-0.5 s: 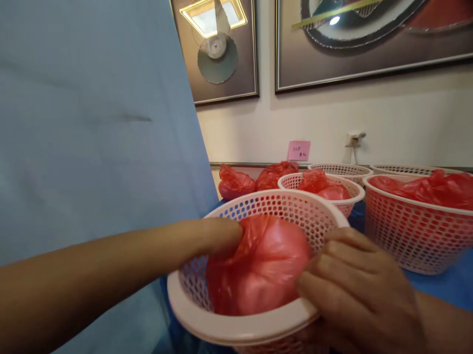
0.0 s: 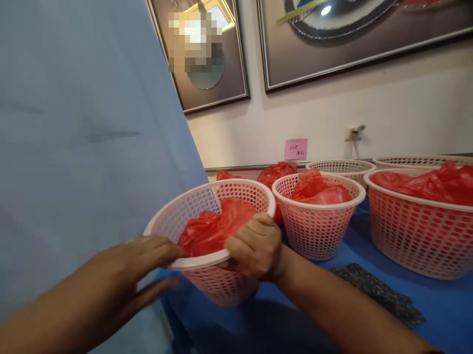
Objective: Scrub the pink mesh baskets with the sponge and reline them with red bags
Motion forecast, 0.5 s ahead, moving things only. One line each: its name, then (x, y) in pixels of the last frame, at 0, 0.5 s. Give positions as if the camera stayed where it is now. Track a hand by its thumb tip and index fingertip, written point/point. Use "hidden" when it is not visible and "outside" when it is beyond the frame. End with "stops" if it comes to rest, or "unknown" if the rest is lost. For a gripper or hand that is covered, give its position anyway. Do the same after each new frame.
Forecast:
right hand: (218, 255)/(232, 252) (282, 279)/(271, 274)

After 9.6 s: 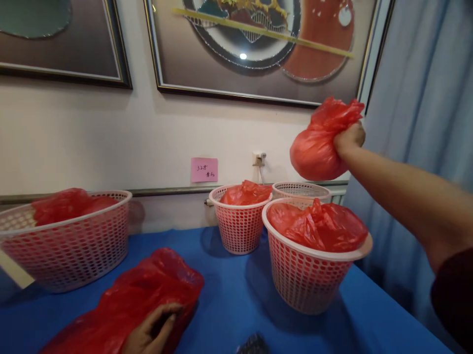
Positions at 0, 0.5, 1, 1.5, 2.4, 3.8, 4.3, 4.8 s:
pink mesh basket: (241, 220) (241, 220) (241, 220) (241, 220) (218, 248) (128, 261) stops
red plastic bag: (245, 195) (245, 195) (245, 195) (245, 195) (217, 204) (151, 220) stops
crumpled bunch of red bags: (137, 305) (137, 305) outside outside hidden outside outside outside
left hand: (180, 313)/(181, 312) (184, 316)/(186, 318) outside/(113, 351) outside/(155, 309) unknown

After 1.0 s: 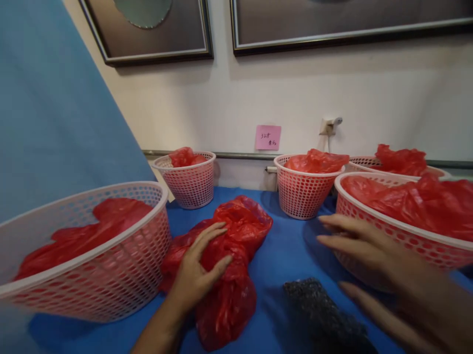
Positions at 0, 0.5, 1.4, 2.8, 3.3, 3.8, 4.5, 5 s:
pink mesh basket: (406, 234) (406, 234) (406, 234) (406, 234) hidden hidden (170, 218) (167, 219)
pink mesh basket: (92, 258) (92, 258) (92, 258) (92, 258) (92, 258) (90, 262) (52, 279) (52, 274)
pink mesh basket: (304, 188) (304, 188) (280, 197) (227, 187) stops
red plastic bag: (414, 204) (414, 204) (414, 204) (414, 204) hidden hidden (174, 194) (172, 192)
red plastic bag: (89, 236) (89, 236) (89, 236) (89, 236) (89, 236) (73, 225) (32, 250) (40, 239)
red plastic bag: (314, 163) (314, 163) (284, 159) (235, 164) stops
crumpled bunch of red bags: (223, 264) (221, 267) hidden (217, 266) (202, 289) stops
left hand: (231, 258)/(227, 232) (243, 266)/(239, 223) unknown
right hand: (325, 287)/(306, 249) (290, 194)/(286, 176) (289, 174)/(293, 174) unknown

